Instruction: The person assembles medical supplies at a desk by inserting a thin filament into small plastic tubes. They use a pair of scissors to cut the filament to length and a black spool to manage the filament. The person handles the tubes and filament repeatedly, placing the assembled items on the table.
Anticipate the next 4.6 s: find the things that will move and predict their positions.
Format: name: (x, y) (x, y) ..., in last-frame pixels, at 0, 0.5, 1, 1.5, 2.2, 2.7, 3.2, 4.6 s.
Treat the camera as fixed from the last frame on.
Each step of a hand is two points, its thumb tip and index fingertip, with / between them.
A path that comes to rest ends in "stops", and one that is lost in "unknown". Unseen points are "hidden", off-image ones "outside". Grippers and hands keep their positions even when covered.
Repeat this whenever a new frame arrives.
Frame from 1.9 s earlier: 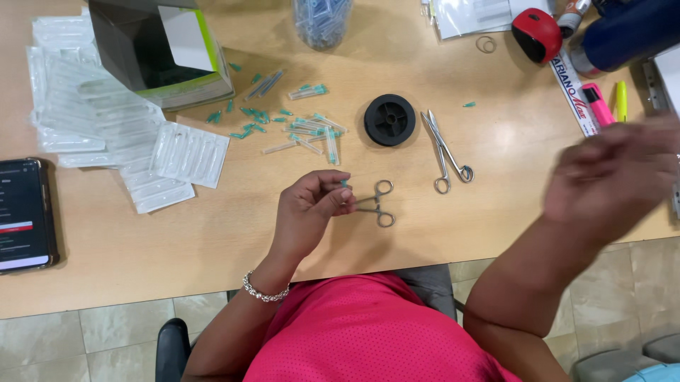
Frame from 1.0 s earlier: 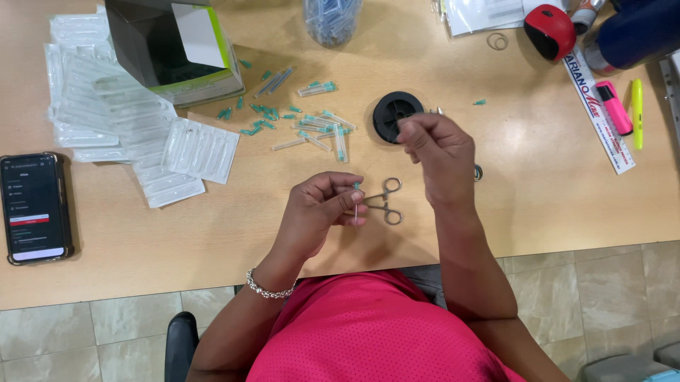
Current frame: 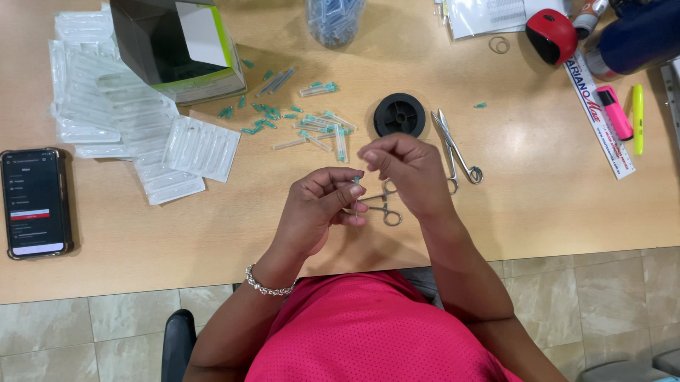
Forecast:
hypodermic needle with green hub: (356, 191) (353, 190) (351, 189) (349, 188) (346, 184) (307, 150) (302, 145) (319, 128)
left hand: (359, 187)/(360, 175) (356, 189)/(355, 177) (353, 189)/(354, 179) (351, 190)/(352, 178) (346, 188)/(349, 176) (304, 149)/(302, 141) (296, 145)/(290, 140) (311, 132)/(307, 126)
right hand: (365, 152)/(365, 152) (359, 158)/(361, 158) (352, 163)/(355, 161) (349, 167)/(352, 164) (350, 169)/(348, 140) (390, 220)/(385, 203) (403, 205)/(405, 182) (349, 262)/(348, 215)

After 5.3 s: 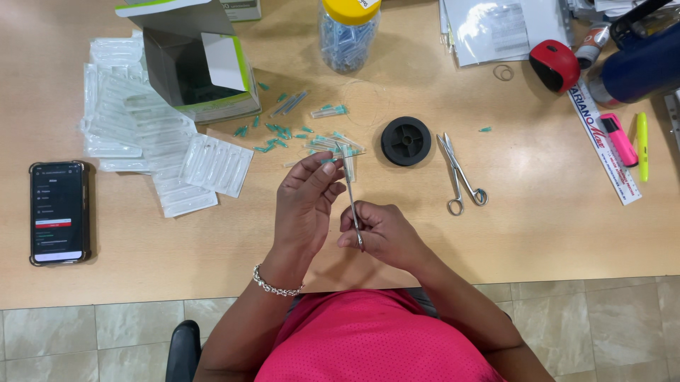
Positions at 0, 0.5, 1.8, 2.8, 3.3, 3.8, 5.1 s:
curved steel forceps: (353, 206) (355, 206) (349, 158) (343, 167) (343, 171) (357, 208) (348, 206)
hypodermic needle with green hub: (338, 159) (344, 163) (337, 124) (333, 134) (332, 137) (314, 118) (330, 155)
thin filament strand: (362, 106) (360, 85) (371, 84) (368, 84) (367, 90) (362, 96) (361, 122)
left hand: (332, 164)/(331, 155) (333, 172)/(334, 162) (327, 130)/(328, 125) (320, 136)/(323, 139) (321, 140)/(327, 137) (303, 119)/(309, 118) (320, 158)/(330, 160)
right hand: (336, 239)/(343, 229) (342, 246)/(348, 237) (341, 195)/(343, 186) (333, 204)/(337, 200) (340, 212)/(338, 206) (368, 241)/(367, 202) (409, 115)/(421, 119)

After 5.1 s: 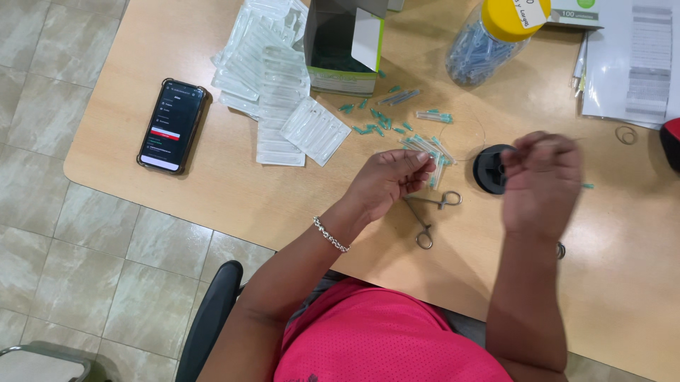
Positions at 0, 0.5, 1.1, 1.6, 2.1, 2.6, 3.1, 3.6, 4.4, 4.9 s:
hypodermic needle with green hub: (433, 157) (442, 135) (464, 152) (530, 147) (557, 144) (522, 163) (487, 182) (455, 199) stops
thin filament strand: (478, 136) hidden hidden hidden (497, 121) (503, 124) stops
left hand: (424, 156)/(430, 162) (438, 132)/(439, 136) (460, 147)/(460, 150) (419, 132)/(422, 130) (383, 140)/(387, 130) (440, 154)/(439, 131) (443, 181)/(444, 180) (452, 202)/(449, 199) stops
right hand: (532, 144)/(545, 151) (505, 142)/(520, 146) (469, 148)/(473, 152) (534, 144)/(535, 145) (553, 142)/(557, 142) (508, 153)/(508, 158) (475, 170)/(476, 174) (464, 187)/(462, 181) (462, 184)/(462, 189) (461, 184)/(461, 189)

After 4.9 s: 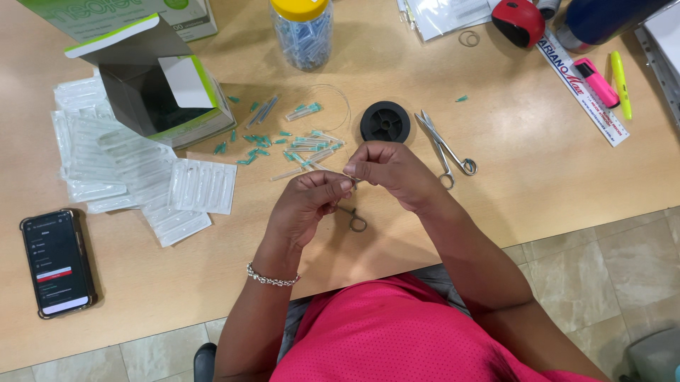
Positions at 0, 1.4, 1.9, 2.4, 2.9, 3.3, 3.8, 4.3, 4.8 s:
curved steel forceps: (347, 211) (347, 211) (347, 201) (361, 177) (352, 181) stops
hypodermic needle with green hub: (352, 179) (335, 175) (303, 157) (318, 154) (345, 163) (342, 163) (346, 164) (346, 165) (340, 163)
left hand: (351, 184)/(351, 183) (330, 176)/(331, 175) (299, 158)/(299, 156) (315, 151)/(314, 145) (343, 166)/(339, 163) (337, 166)/(333, 162) (341, 170)/(338, 165) (341, 170)/(338, 165) (333, 166)/(335, 163)
right hand: (343, 169)/(347, 173) (354, 202)/(352, 172) (371, 212)/(365, 193) (353, 208)/(352, 203) (398, 216)/(350, 228) (396, 223)/(349, 231) (406, 221)/(357, 232) (386, 219)/(368, 239) (398, 209)/(360, 232)

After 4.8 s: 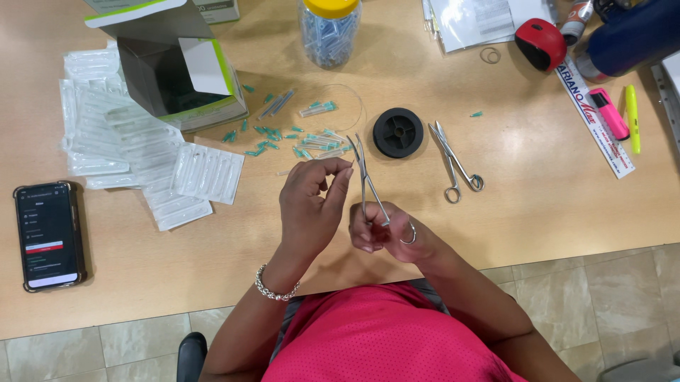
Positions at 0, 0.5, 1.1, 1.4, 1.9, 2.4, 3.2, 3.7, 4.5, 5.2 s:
curved steel forceps: (367, 185) (365, 195) (365, 190) (366, 190) (368, 191) (366, 190) (365, 195) (375, 202) stops
hypodermic needle with green hub: (354, 166) (342, 163) (353, 171) (355, 171) (354, 171) (353, 171) (353, 173) (340, 167) (344, 170) (347, 167)
left hand: (346, 168)/(348, 165) (337, 166)/(343, 165) (349, 171)/(351, 177) (350, 173)/(351, 178) (348, 173)/(348, 178) (350, 173)/(350, 179) (351, 175)/(350, 178) (338, 169)/(338, 177) (344, 175)/(343, 179) (347, 172)/(347, 176)
right hand: (409, 219)/(365, 237) (414, 232)/(354, 245) (411, 211)/(368, 242) (417, 206)/(375, 244) (408, 199)/(379, 241) (418, 202)/(377, 245) (392, 216)/(384, 244) (390, 251)/(376, 247) (363, 249)/(375, 240) (364, 246)/(380, 227)

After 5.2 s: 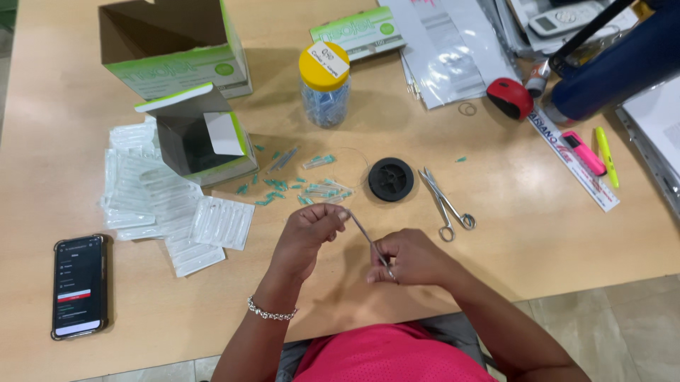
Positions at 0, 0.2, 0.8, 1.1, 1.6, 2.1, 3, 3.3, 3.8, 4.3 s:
hypodermic needle with green hub: (346, 213) (338, 216) (327, 203) (332, 206) (340, 208) (340, 199) (352, 196) (340, 200) stops
left hand: (346, 217)/(346, 221) (336, 216)/(336, 219) (324, 205)/(328, 210) (332, 210)/(333, 217) (339, 213)/(340, 224) (317, 190)/(322, 182) (347, 212)/(352, 199) (327, 192)/(324, 177) stops
right hand: (365, 286)/(381, 268) (374, 300)/(374, 248) (379, 237)/(371, 218) (342, 200)/(332, 205) (352, 199)/(341, 207) (347, 200)/(347, 199) (354, 193)/(352, 193) (344, 204)/(346, 201) (346, 207)/(343, 206) (346, 205)/(346, 200)

